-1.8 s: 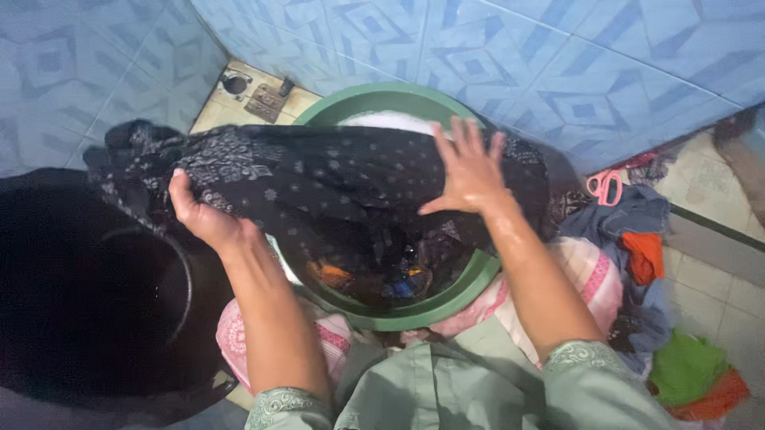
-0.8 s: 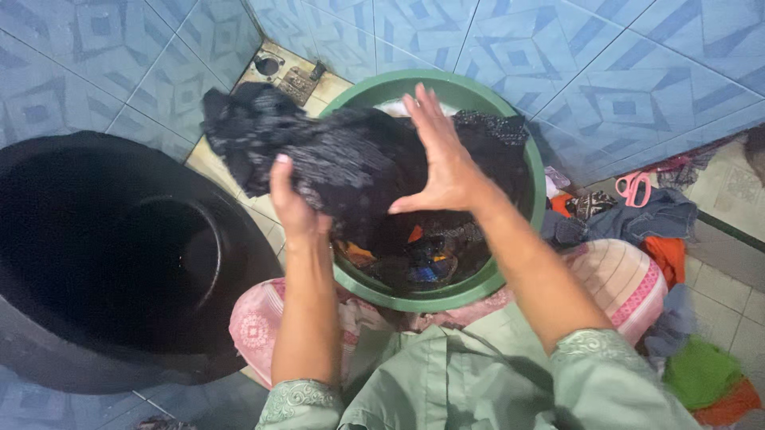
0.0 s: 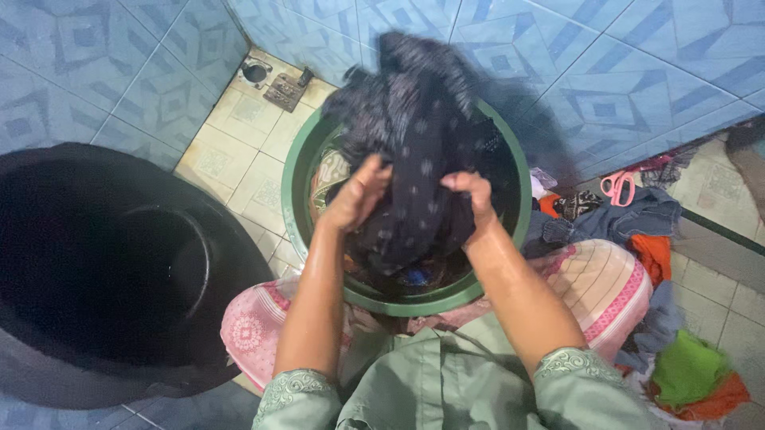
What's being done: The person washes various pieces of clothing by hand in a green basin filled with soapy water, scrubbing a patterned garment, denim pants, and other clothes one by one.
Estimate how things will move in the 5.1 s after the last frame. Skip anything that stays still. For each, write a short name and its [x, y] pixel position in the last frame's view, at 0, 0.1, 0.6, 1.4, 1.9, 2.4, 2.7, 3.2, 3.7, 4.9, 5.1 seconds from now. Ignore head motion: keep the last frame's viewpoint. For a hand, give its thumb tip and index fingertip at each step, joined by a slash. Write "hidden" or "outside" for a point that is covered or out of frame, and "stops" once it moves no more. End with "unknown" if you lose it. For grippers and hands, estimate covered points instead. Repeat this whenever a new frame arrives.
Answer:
black patterned garment: [412, 153] [446, 149] [493, 130] [338, 143] [379, 106] [481, 122] [458, 147] [401, 122] [401, 159] [425, 150] [442, 139]
left hand: [351, 185]/[393, 158] [383, 197]/[417, 170] [354, 201]/[357, 173] [248, 158]/[200, 125] [343, 176]/[320, 156] [334, 193]/[280, 134] [358, 180]/[313, 142] [393, 197]/[359, 147] [391, 176]/[364, 176] [365, 165]/[360, 171] [391, 191]/[361, 182]
right hand: [454, 182]/[428, 173] [460, 158]/[434, 161] [548, 94]/[520, 83] [352, 116]/[333, 121] [427, 68]/[395, 65] [559, 100]/[553, 98] [498, 118]/[503, 116] [429, 173]/[430, 163] [430, 183]/[439, 168] [411, 260]/[428, 193] [423, 259]/[435, 202]

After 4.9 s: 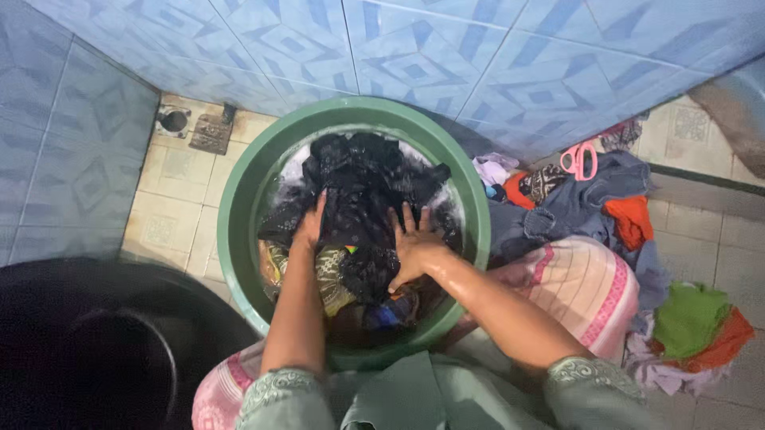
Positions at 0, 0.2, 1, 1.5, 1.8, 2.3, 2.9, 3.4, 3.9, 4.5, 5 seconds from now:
black patterned garment: [359, 201] [371, 190] [359, 180] [365, 208] [334, 340] stops
blue denim pants: [568, 209] [568, 209] [568, 209] [568, 209] [568, 209] [517, 237] [405, 215] [354, 167] [346, 189] [353, 198] [362, 201]
left hand: [324, 191]/[324, 192] [356, 215]/[325, 209] [401, 256]/[362, 228] [407, 242]/[369, 231] [471, 233]/[426, 191] [514, 280]/[483, 208] [341, 195]/[357, 183] [268, 215]/[272, 183] [346, 235]/[337, 199] [299, 198]/[271, 188] [352, 231]/[342, 192]
right hand: [391, 288]/[394, 210] [406, 279]/[406, 214] [413, 241]/[413, 210] [435, 226]/[430, 205] [505, 248]/[511, 197] [501, 197]/[505, 172] [461, 250]/[459, 193] [435, 146]/[443, 102] [379, 193]/[384, 139] [414, 179]/[394, 146] [378, 207]/[365, 197]

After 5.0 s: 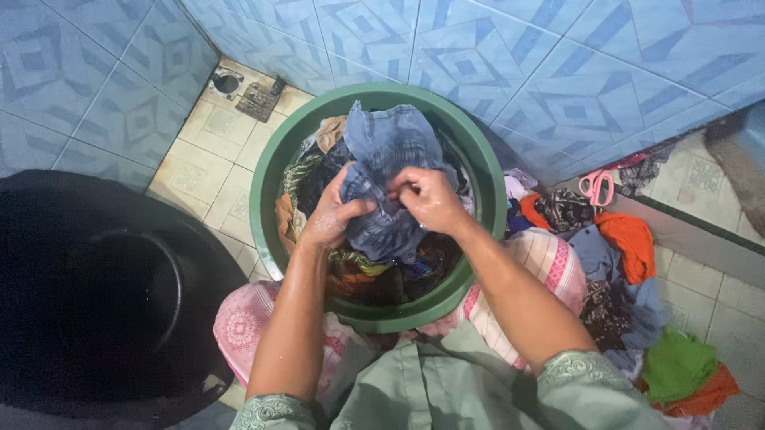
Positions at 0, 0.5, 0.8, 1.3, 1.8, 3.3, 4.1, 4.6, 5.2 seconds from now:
blue denim pants: [388, 179] [393, 175] [398, 187] [384, 177] [387, 183] [375, 196] [400, 193] [384, 206] [394, 199]
left hand: [372, 206]/[370, 170] [410, 202]/[343, 158] [364, 192]/[325, 158] [331, 161]/[347, 160] [369, 170]/[371, 165] [331, 155]/[339, 153] [344, 201]/[345, 169] [369, 182]/[351, 169] [371, 172]/[357, 178]
right hand: [400, 190]/[389, 179] [407, 183]/[413, 167] [413, 183]/[413, 175] [422, 154]/[427, 143] [389, 207]/[392, 192] [408, 170]/[404, 167] [449, 136]/[465, 124] [408, 199]/[403, 176] [406, 205]/[410, 186]

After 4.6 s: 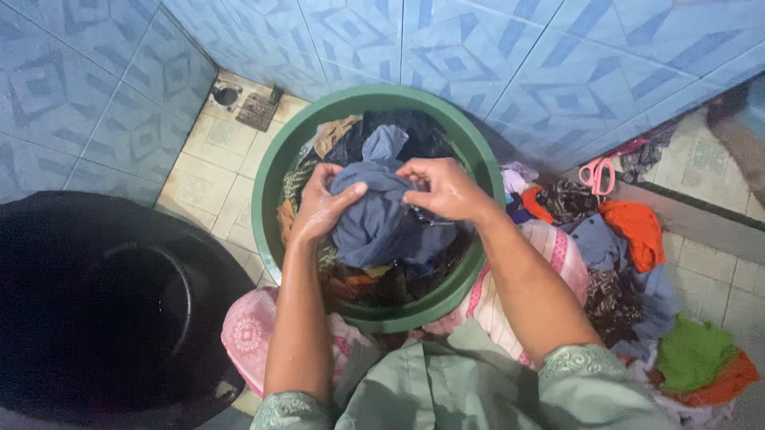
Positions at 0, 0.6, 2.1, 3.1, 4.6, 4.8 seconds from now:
blue denim pants: [382, 209] [392, 201] [401, 211] [397, 213] [386, 207] [378, 204]
left hand: [365, 186]/[347, 173] [367, 176]/[354, 182] [376, 199]/[379, 190] [382, 206]/[368, 187] [367, 181]/[363, 179] [362, 176]/[359, 180]
right hand: [405, 200]/[398, 178] [403, 206]/[406, 188] [417, 177]/[430, 172] [405, 223]/[418, 208] [406, 176]/[416, 162] [383, 208]/[408, 174]

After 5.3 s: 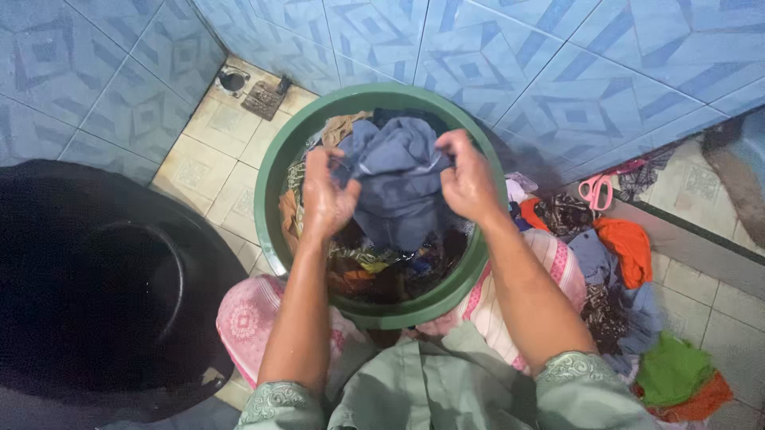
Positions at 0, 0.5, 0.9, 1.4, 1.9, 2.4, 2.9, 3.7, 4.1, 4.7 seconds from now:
blue denim pants: [397, 182] [390, 184] [395, 184] [397, 202] [393, 179] [403, 194] [394, 206] [412, 200] [399, 204] [407, 212]
left hand: [351, 183]/[339, 161] [351, 168]/[352, 169] [338, 162]/[345, 167] [370, 178]/[369, 180] [430, 218]/[415, 177] [384, 212]/[357, 154] [356, 181]/[353, 172] [386, 220]/[369, 156] [344, 182]/[343, 162] [377, 194]/[388, 157]
right hand: [449, 170]/[443, 146] [425, 177]/[430, 152] [451, 157]/[470, 129] [417, 210]/[415, 193] [417, 174]/[422, 171] [465, 144]/[454, 146] [425, 164]/[421, 169] [466, 155]/[463, 135] [479, 178]/[474, 151] [421, 199]/[420, 151]

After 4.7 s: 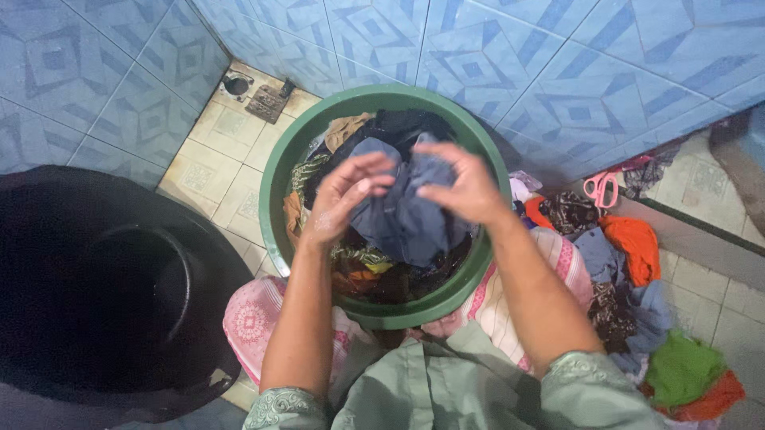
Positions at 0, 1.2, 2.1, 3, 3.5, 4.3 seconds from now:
blue denim pants: [404, 209] [390, 197] [401, 202] [403, 218] [405, 217] [403, 205]
left hand: [373, 191]/[385, 155] [336, 170]/[324, 152] [351, 187]/[346, 169] [388, 208]/[383, 201] [398, 225]/[376, 161] [351, 174]/[366, 167]
right hand: [418, 195]/[416, 148] [413, 178]/[400, 159] [440, 165]/[433, 141] [414, 209]/[406, 189] [405, 180]/[404, 170] [426, 158]/[425, 156]

